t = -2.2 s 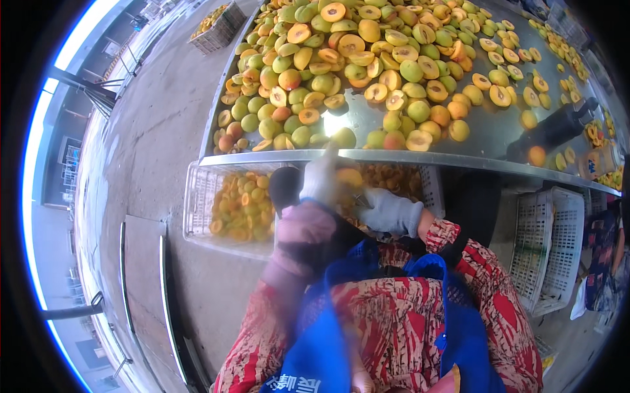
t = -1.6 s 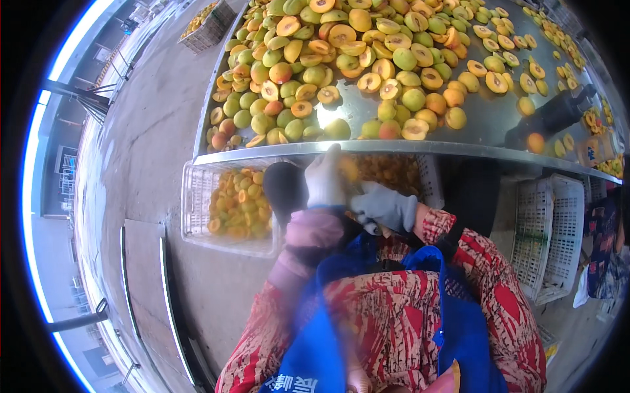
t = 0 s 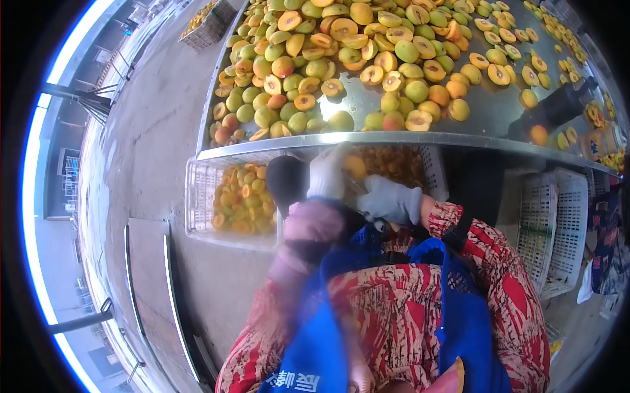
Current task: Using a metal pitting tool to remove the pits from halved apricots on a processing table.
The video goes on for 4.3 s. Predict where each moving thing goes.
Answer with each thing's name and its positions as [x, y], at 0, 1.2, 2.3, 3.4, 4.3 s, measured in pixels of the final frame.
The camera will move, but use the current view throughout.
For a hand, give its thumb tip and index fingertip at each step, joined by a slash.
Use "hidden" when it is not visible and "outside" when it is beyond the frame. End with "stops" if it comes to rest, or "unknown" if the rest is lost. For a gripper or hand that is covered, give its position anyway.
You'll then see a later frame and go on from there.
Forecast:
metal pitting tool: [358, 190] hidden hidden [397, 145] [373, 158]
apricot half: [353, 167] [267, 165] hidden hidden hidden
left hand: [345, 144]/[353, 151] [271, 147]/[263, 142] [359, 95]/[350, 87] [340, 147]/[348, 139] [338, 154]/[343, 139]
right hand: [353, 203]/[359, 208] [378, 205]/[378, 202] [396, 185]/[389, 181] [383, 157]/[380, 160] [361, 168]/[360, 166]

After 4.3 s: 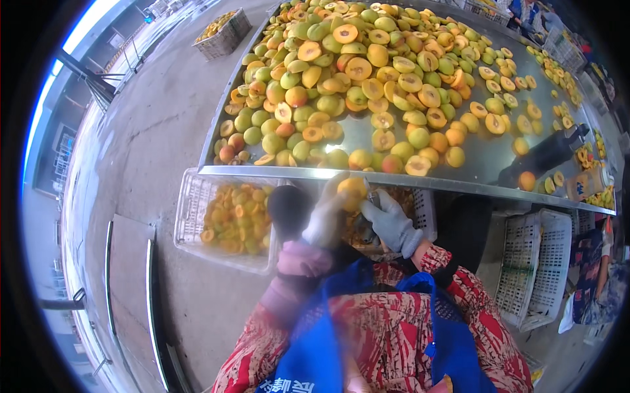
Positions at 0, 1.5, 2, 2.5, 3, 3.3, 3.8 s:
metal pitting tool: [372, 196] [353, 209] [354, 215] [350, 210] [349, 214] [347, 218] [353, 226]
apricot half: [351, 192] [340, 198] [342, 203] [343, 204] [340, 207] [343, 205] [351, 208]
left hand: [342, 190]/[347, 176] [317, 181]/[335, 181] [325, 184]/[338, 184] [326, 190]/[336, 188] [324, 189]/[341, 191] [340, 192]/[344, 187] [341, 183]/[352, 193]
right hand: [360, 205]/[359, 203] [347, 221]/[355, 208] [350, 221]/[357, 215] [345, 219]/[352, 215] [346, 227]/[352, 223] [346, 226]/[350, 226] [348, 229]/[354, 233]

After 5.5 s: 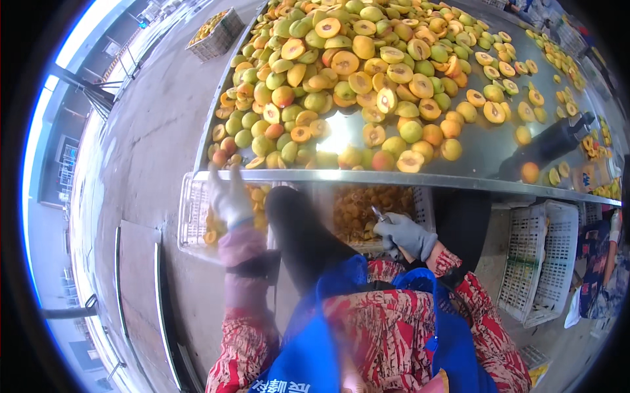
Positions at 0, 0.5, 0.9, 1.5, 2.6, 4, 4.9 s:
metal pitting tool: [380, 215] [403, 187] [377, 172] [359, 193] [334, 215] [352, 230] [375, 207]
apricot half: hidden hidden [356, 175] [340, 191] [326, 207] [349, 219] hidden
left hand: [239, 166]/[223, 162] [383, 129]/[369, 127] [346, 172]/[358, 164] [320, 180]/[330, 171] [301, 187]/[328, 189] [349, 193]/[358, 207] [321, 125]/[304, 114]
right hand: [377, 228]/[376, 231] [389, 196]/[388, 196] [366, 177]/[364, 179] [347, 205]/[343, 201] [332, 228]/[341, 224] [353, 246]/[363, 246] [371, 221]/[369, 217]

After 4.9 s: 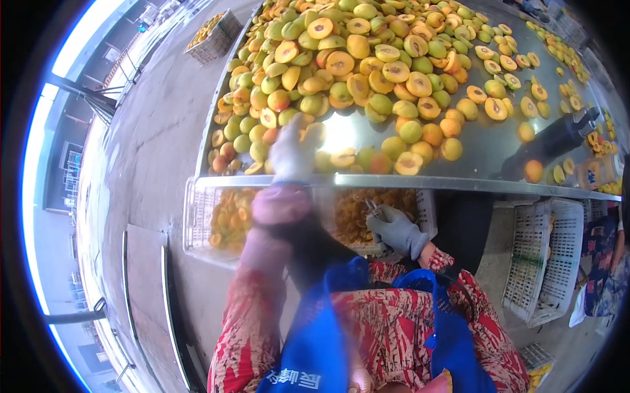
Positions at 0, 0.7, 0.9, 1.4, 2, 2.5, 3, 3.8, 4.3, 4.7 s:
metal pitting tool: [374, 209] [361, 185] [352, 202] [342, 211] [351, 190] [350, 211] [347, 212] [340, 211] [344, 208] hidden
apricot half: hidden [345, 172] [330, 195] [331, 205] [336, 194] [338, 203] [336, 205] stops
left hand: [316, 130]/[299, 120] [339, 157]/[343, 152] [311, 174]/[329, 174] [295, 187]/[328, 191] [331, 189]/[342, 181] [330, 198]/[339, 189] [319, 194]/[334, 187] [323, 191]/[331, 187] [324, 190]/[331, 187] [319, 193]/[334, 196]
right hand: [370, 224]/[369, 219] [359, 199]/[358, 195] [346, 212]/[355, 208] [336, 225]/[345, 219] [347, 202]/[345, 186] [348, 226]/[358, 216] [342, 223]/[350, 216] [337, 219]/[340, 216] [339, 220]/[347, 214] [336, 226]/[342, 226]

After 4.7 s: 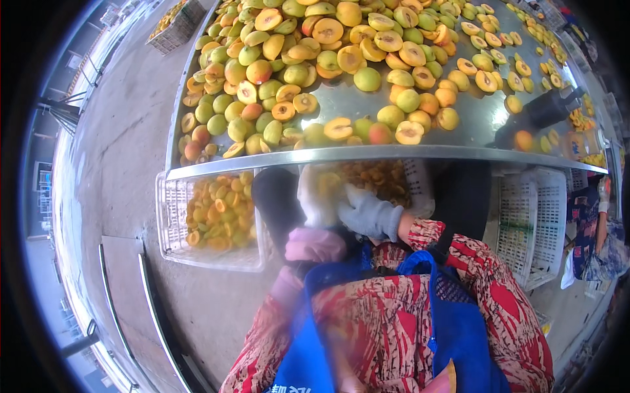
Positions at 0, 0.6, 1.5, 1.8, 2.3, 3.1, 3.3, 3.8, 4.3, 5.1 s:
metal pitting tool: hidden hidden [344, 206] [346, 214] [364, 211] [370, 194] [375, 197] [383, 138] [351, 193] [340, 190]
apricot half: [330, 184] [333, 189] [336, 189] [340, 192] [355, 192] hidden hidden hidden hidden hidden
apricot half: hidden hidden hidden hidden hidden hidden hidden [361, 130] [332, 179] [331, 178]
left hand: [314, 169]/[329, 172] [318, 164]/[334, 170] [319, 169]/[340, 180] [323, 172]/[340, 182] [344, 160]/[361, 176] [337, 82]/[316, 59] [346, 60]/[333, 43] [360, 135]/[353, 122] [319, 172]/[329, 162] [309, 163]/[320, 160]
right hand: [337, 204]/[342, 204] [340, 217]/[342, 210] [342, 222]/[343, 229] [342, 230]/[348, 235] [358, 230]/[371, 230] [372, 209]/[366, 194] [379, 223]/[374, 223] [376, 147]/[369, 134] [347, 201]/[349, 192] [338, 198]/[342, 196]

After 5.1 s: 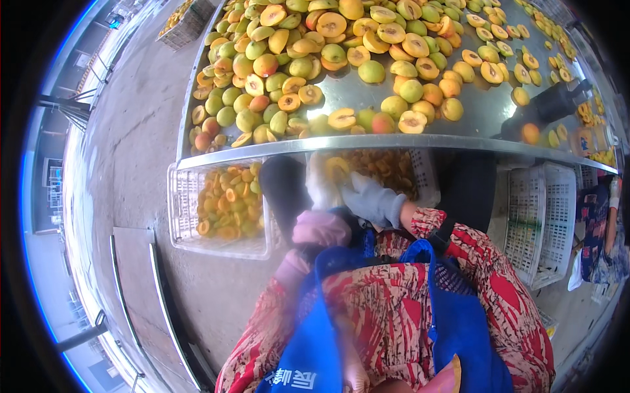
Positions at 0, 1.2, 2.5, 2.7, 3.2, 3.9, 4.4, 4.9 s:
metal pitting tool: [345, 180] hidden [382, 182] [385, 184] [420, 139] [415, 132] [350, 176] [345, 174]
apricot half: [337, 168] [262, 168] hidden hidden hidden hidden hidden hidden
apricot half: hidden hidden hidden hidden [397, 85] [395, 115] [339, 168] [335, 165]
left hand: [315, 152]/[327, 150] [268, 157]/[257, 147] [394, 72]/[395, 57] [410, 77]/[414, 65] [395, 84]/[387, 72] [396, 106]/[389, 101] [319, 150]/[328, 151] [313, 150]/[321, 150]
right hand: [342, 187]/[347, 185] [372, 206]/[369, 199] [387, 200]/[374, 196] [392, 196]/[380, 194] [413, 148]/[407, 139] [408, 144]/[404, 131] [347, 190]/[354, 181] [341, 187]/[348, 176]

